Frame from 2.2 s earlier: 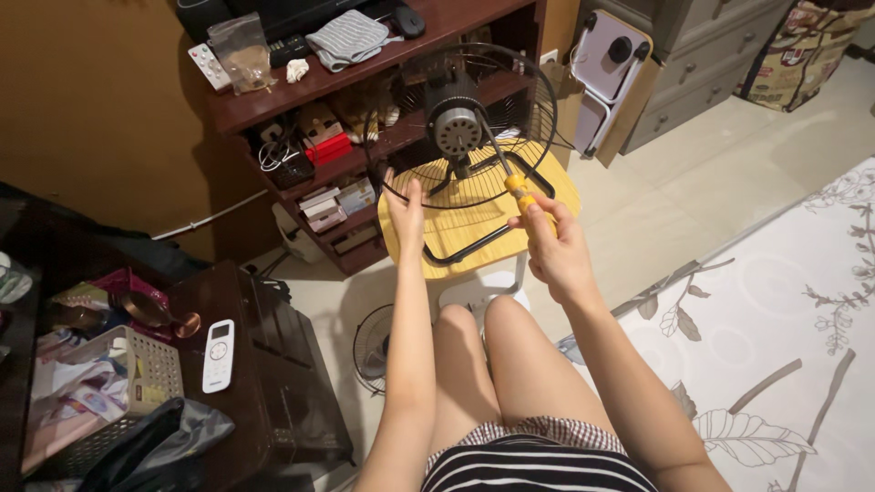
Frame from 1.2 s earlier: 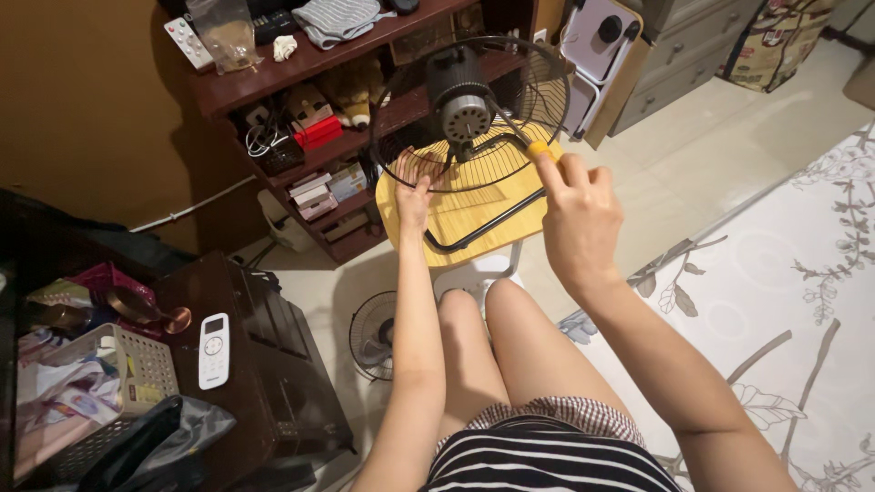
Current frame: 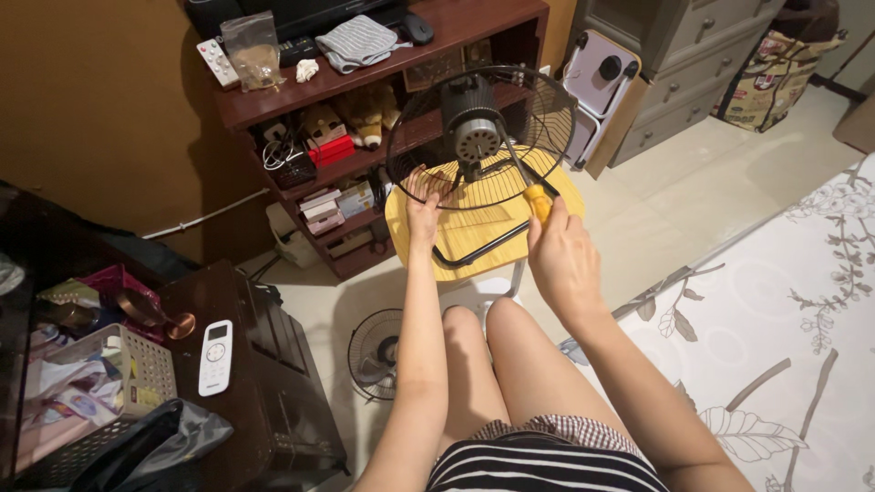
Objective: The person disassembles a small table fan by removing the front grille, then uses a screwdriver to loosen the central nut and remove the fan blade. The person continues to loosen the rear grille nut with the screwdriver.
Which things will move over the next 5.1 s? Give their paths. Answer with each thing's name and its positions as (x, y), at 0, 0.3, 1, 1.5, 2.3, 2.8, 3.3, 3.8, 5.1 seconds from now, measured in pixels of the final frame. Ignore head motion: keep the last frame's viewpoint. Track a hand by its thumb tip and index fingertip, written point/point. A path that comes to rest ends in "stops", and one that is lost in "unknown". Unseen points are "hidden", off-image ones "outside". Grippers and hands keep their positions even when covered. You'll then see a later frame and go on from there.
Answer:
right hand: (532, 221)/(557, 195) (548, 222)/(549, 202) (538, 224)/(551, 201) (543, 216)/(557, 208) (551, 216)/(566, 212) (545, 216)/(552, 215) (547, 221)/(556, 199) (546, 217)/(559, 200) (545, 214)/(558, 217)

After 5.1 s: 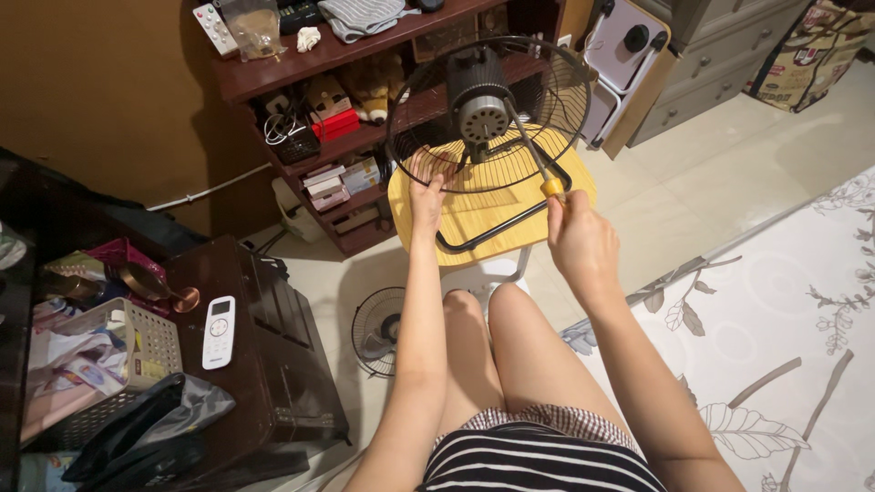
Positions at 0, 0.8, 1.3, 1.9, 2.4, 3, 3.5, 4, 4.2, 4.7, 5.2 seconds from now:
yellow-handled screwdriver: (550, 183) (552, 182) (550, 180) (561, 182) (574, 190) (576, 194) (577, 194) (573, 194) (572, 192) (552, 192) (551, 193)
left hand: (441, 175)/(427, 153) (434, 175)/(405, 157) (507, 123)/(492, 108) (497, 108)/(490, 101) (498, 109)/(489, 101) (501, 109)/(494, 98) (500, 109)/(493, 99) (498, 108)/(492, 99) (501, 111)/(493, 98) (505, 121)/(497, 102) (505, 124)/(498, 103)
right hand: (553, 203)/(567, 206) (551, 208)/(568, 178) (555, 204)/(566, 178) (567, 208)/(577, 181) (579, 215)/(590, 189) (580, 217)/(591, 193) (581, 217)/(593, 193) (579, 216)/(590, 194) (579, 214)/(588, 192) (558, 217)/(566, 189) (557, 219)/(565, 190)

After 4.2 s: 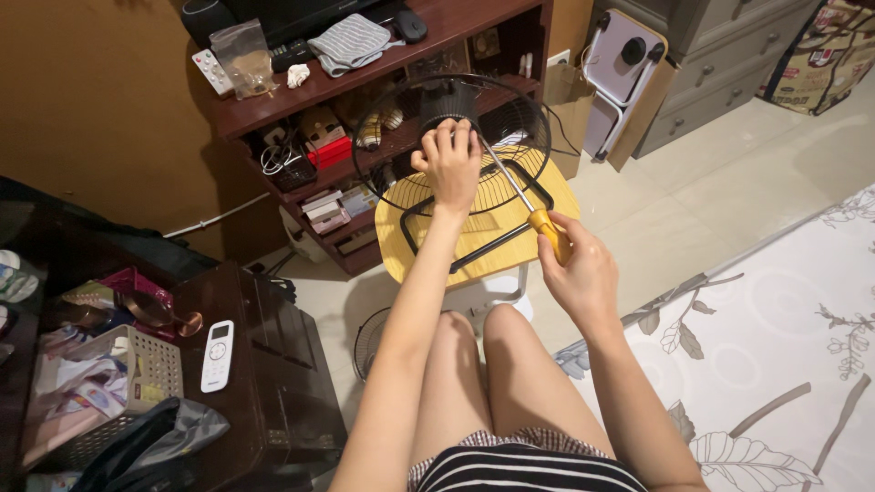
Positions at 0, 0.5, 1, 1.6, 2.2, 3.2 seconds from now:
yellow-handled screwdriver: (536, 216) (516, 216) (516, 217) (515, 205) (511, 206) (521, 207)
right hand: (543, 238)/(552, 216) (523, 242)/(530, 213) (522, 243)/(529, 214) (524, 236)/(529, 203) (516, 234)/(531, 204) (528, 229)/(542, 212)

